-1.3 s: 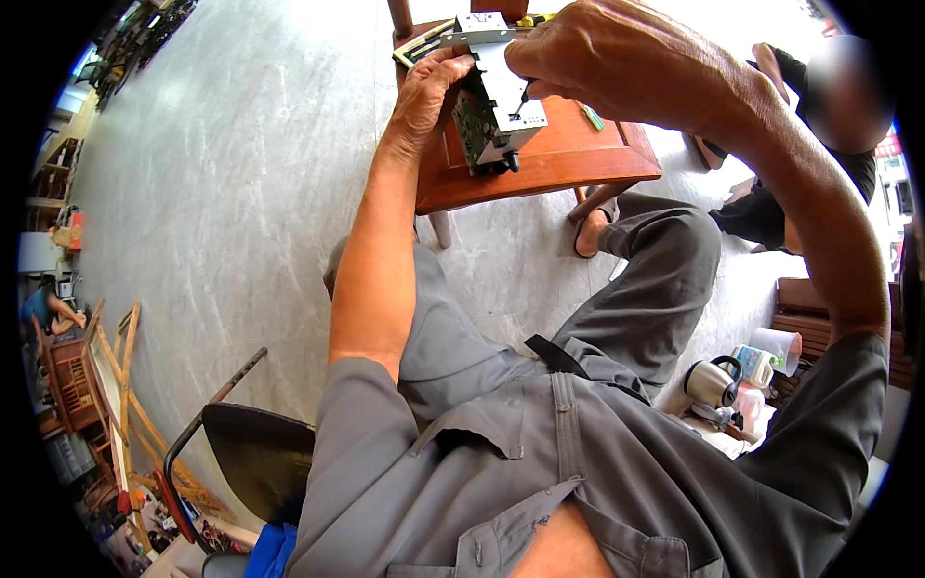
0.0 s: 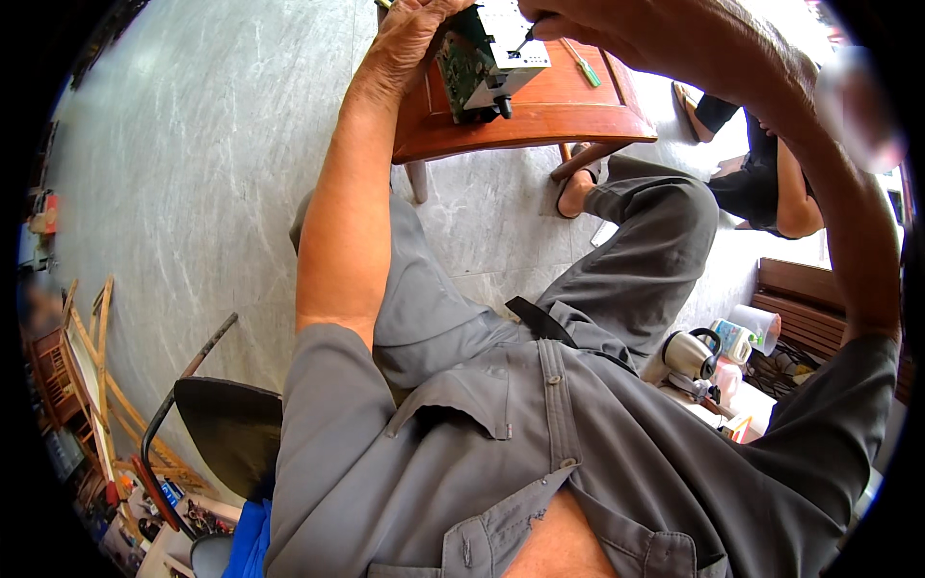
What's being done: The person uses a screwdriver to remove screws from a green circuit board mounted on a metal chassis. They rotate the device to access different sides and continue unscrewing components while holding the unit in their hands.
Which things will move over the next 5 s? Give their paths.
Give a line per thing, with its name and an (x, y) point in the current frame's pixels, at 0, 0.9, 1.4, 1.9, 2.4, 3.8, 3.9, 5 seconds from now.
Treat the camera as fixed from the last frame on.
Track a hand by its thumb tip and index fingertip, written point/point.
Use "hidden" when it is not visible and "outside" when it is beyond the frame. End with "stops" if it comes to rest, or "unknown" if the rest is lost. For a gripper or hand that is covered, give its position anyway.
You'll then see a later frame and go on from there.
black-handled screwdriver: (529, 35) (547, 36) (572, 34) (552, 30) (526, 36) (565, 27) (577, 27) (561, 29)
metal chassis with green circuit board: (488, 55) (501, 55) (519, 56) (499, 58) (479, 63) (503, 58) (514, 57) (504, 60)
right hand: (547, 29)/(597, 16) (572, 16)/outside (577, 23)/(600, 6) (561, 31)/(594, 9) (546, 32)/(572, 10) (574, 31)/(610, 17) (575, 32)/(612, 20) (558, 25)/(595, 16)

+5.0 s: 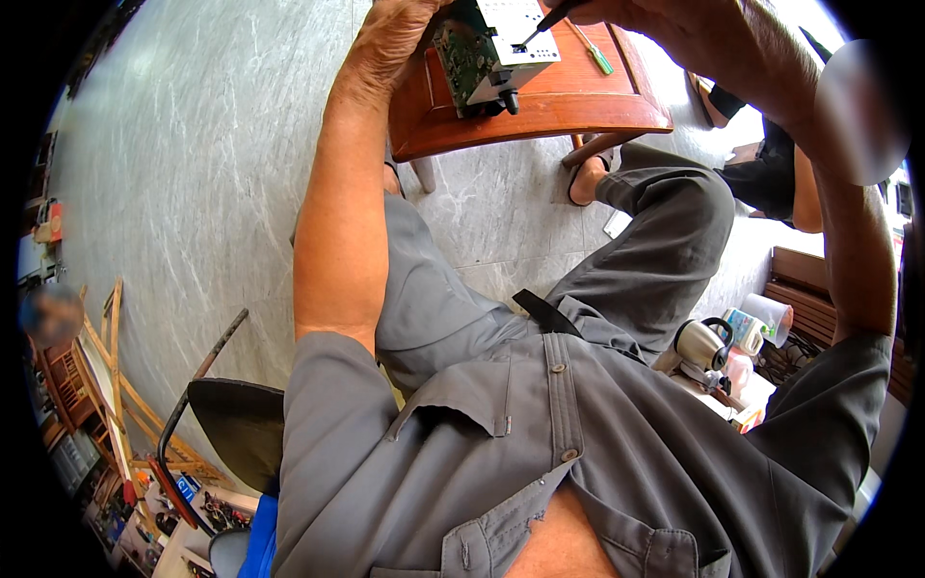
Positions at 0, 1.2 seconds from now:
black-handled screwdriver: (551, 19) (529, 25)
right hand: (546, 14)/(589, 2) (592, 30)/(632, 25)

